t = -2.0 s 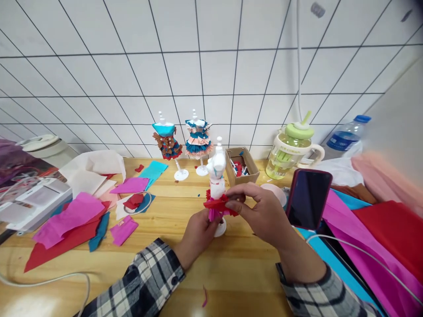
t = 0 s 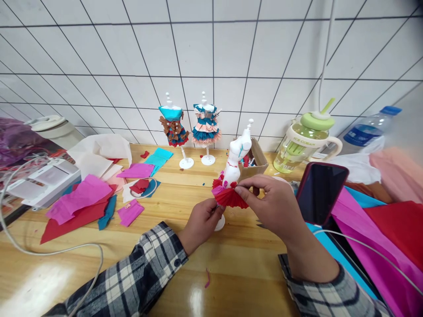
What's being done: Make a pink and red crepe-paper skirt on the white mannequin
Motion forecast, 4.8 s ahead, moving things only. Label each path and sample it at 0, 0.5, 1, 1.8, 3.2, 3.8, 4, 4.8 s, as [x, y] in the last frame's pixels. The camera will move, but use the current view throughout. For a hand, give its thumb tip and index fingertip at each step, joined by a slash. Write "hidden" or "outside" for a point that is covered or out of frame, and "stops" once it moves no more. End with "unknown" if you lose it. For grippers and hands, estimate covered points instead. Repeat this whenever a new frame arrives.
white mannequin with pink and red skirt: [232, 173] [230, 173] [234, 175] [223, 172] [234, 175] [213, 173] [214, 175] [210, 169]
red pleated crepe-paper piece: [229, 196] [228, 197] [230, 197] [227, 198] [227, 201] [211, 198] [212, 201] [205, 195]
left hand: [224, 206]/[226, 210] [221, 206]/[226, 211] [223, 209]/[227, 217] [218, 203]/[218, 219] [221, 209]/[224, 215] [214, 203]/[214, 219] [214, 205]/[213, 219] [211, 204]/[215, 222]
right hand: [239, 189]/[236, 189] [237, 188]/[236, 188] [237, 187]/[238, 190] [238, 188]/[237, 188] [234, 196]/[225, 189] [226, 199]/[224, 193] [223, 203]/[221, 196] [225, 197]/[222, 192]

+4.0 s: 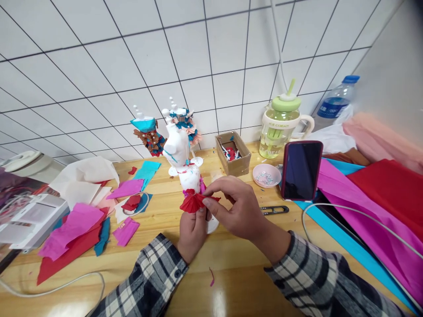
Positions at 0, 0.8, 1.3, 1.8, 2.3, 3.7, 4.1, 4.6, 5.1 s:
white mannequin with pink and red skirt: [189, 177] [178, 173] [181, 171] [185, 167] [188, 166] [202, 187] [203, 188] [195, 186] [193, 186]
red pleated crepe-paper piece: [194, 203] [188, 199] [189, 196] [189, 189] [187, 186] [193, 209] [196, 207] [198, 204] [199, 203]
left hand: [204, 206]/[207, 219] [200, 205]/[209, 221] [201, 206]/[208, 218] [207, 201]/[208, 209] [198, 200]/[203, 215] [206, 237]/[209, 223] [207, 234]/[202, 221] [205, 229]/[198, 219] [204, 228]/[196, 221]
right hand: [206, 202]/[203, 196] [208, 196]/[205, 192] [209, 203]/[196, 196] [207, 208]/[193, 184] [209, 216]/[195, 199] [209, 246]/[206, 245] [212, 243]/[206, 240] [213, 241]/[208, 241] [215, 239]/[209, 239]

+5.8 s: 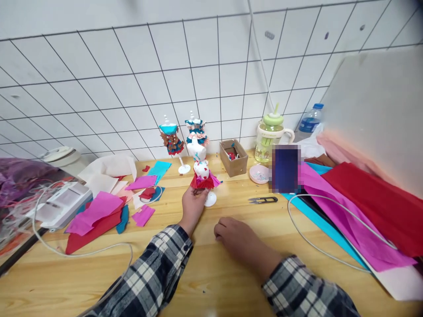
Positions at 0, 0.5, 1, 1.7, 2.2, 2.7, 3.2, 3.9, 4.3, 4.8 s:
white mannequin with pink and red skirt: [202, 170] [200, 177] [206, 177] [209, 170] [202, 165] [219, 167] [213, 167] [217, 166] [216, 165] [207, 159]
red pleated crepe-paper piece: [204, 183] [201, 189] [206, 189] [214, 183] hidden hidden hidden hidden hidden [202, 171]
left hand: [210, 189]/[206, 184] [205, 192]/[203, 185] [208, 193]/[207, 188] [210, 193]/[210, 190] [214, 196]/[210, 195] [217, 198]/[215, 193] [214, 196]/[211, 193] [218, 186]/[217, 182] [217, 187]/[217, 188] [211, 186]/[210, 186]
right hand: [219, 238]/[217, 240] [218, 183]/[214, 181] [228, 184]/[224, 187] [241, 177]/[238, 174] [228, 180]/[225, 173] [232, 174]/[230, 173] [223, 189]/[233, 175] [241, 201]/[237, 198] [242, 201]/[238, 200] [241, 204]/[237, 203]

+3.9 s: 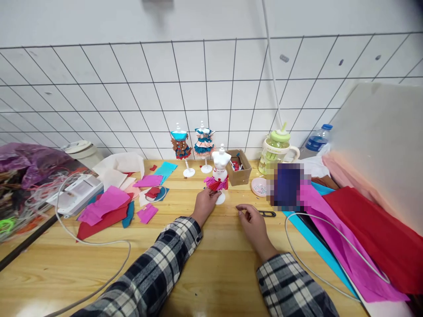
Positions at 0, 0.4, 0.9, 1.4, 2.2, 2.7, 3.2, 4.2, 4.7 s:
white mannequin with pink and red skirt: [221, 174] [220, 175] [211, 168] [221, 172] [224, 173] [223, 175] [218, 172] [218, 175] [218, 176]
red pleated crepe-paper piece: hidden hidden [205, 179] [218, 186] [224, 187] [223, 189] [218, 184] [215, 186] [215, 186]
left hand: [219, 194]/[219, 189] [219, 195]/[219, 196] [213, 194]/[212, 193] [219, 197]/[218, 196] [219, 197]/[219, 198] [218, 198]/[219, 198] [217, 196]/[214, 198] [221, 194]/[219, 195] [217, 204]/[217, 193]
right hand: [241, 212]/[237, 209] [242, 213]/[238, 211] [240, 215]/[236, 213] [221, 207]/[224, 196] [221, 195]/[224, 195] [220, 196]/[222, 198] [228, 208]/[230, 196] [224, 219]/[221, 208] [220, 224]/[218, 209]

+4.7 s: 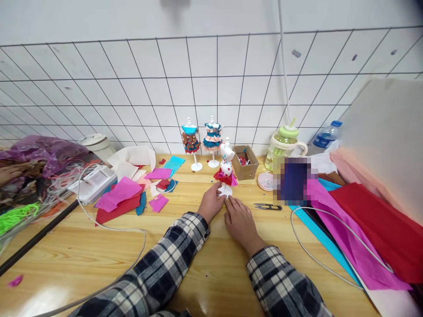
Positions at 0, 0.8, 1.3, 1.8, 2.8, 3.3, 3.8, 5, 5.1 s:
magenta crepe-paper sheet: [119, 194] [119, 194] [119, 194] [119, 194] [119, 194] [119, 194] [119, 194] [142, 193] [175, 215]
peach crepe-paper piece: [141, 178] [141, 178] [141, 178] [141, 178] [135, 186] [126, 185] [130, 187] [151, 181] [151, 181]
left hand: [224, 196]/[224, 186] [156, 196]/[157, 190] [157, 196]/[156, 195] [152, 192]/[146, 189] [130, 191]/[131, 187] [122, 191]/[119, 187] [122, 189]/[124, 187] [132, 189]/[134, 188] [170, 200]/[171, 201]
right hand: [228, 214]/[225, 200] [240, 212]/[233, 208] [230, 219]/[223, 220] [227, 224]/[220, 226] [229, 227]/[222, 229] [229, 227]/[221, 230] [231, 223]/[224, 224] [228, 222]/[224, 215] [225, 224]/[227, 203]

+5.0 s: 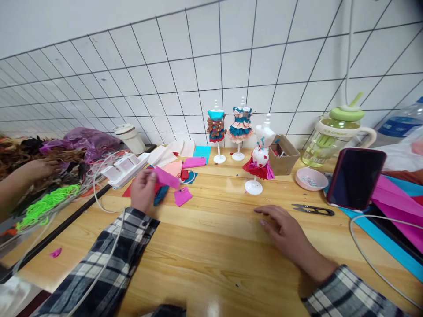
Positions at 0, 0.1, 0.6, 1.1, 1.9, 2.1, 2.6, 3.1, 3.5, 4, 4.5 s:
magenta crepe-paper sheet: [165, 178] [200, 204] [246, 231] [249, 218] [252, 212] [252, 212] [251, 208] [249, 210] [250, 210] [249, 210] [247, 208]
left hand: [156, 174]/[157, 174] [194, 188]/[194, 190] [249, 215]/[247, 214] [230, 202]/[232, 195] [243, 227]/[244, 224] [240, 229]/[244, 219] [232, 212]/[233, 212] [231, 215]/[236, 205] [230, 221]/[245, 208] [253, 270]/[255, 223] [253, 272]/[254, 224]
right hand: [261, 221]/[255, 212] [259, 222]/[260, 198] [255, 227]/[251, 215] [270, 215]/[269, 215] [254, 240]/[251, 216] [259, 232]/[252, 220] [264, 225]/[262, 229] [260, 216]/[262, 220] [258, 217]/[263, 220] [260, 218]/[262, 220] [255, 240]/[251, 212]

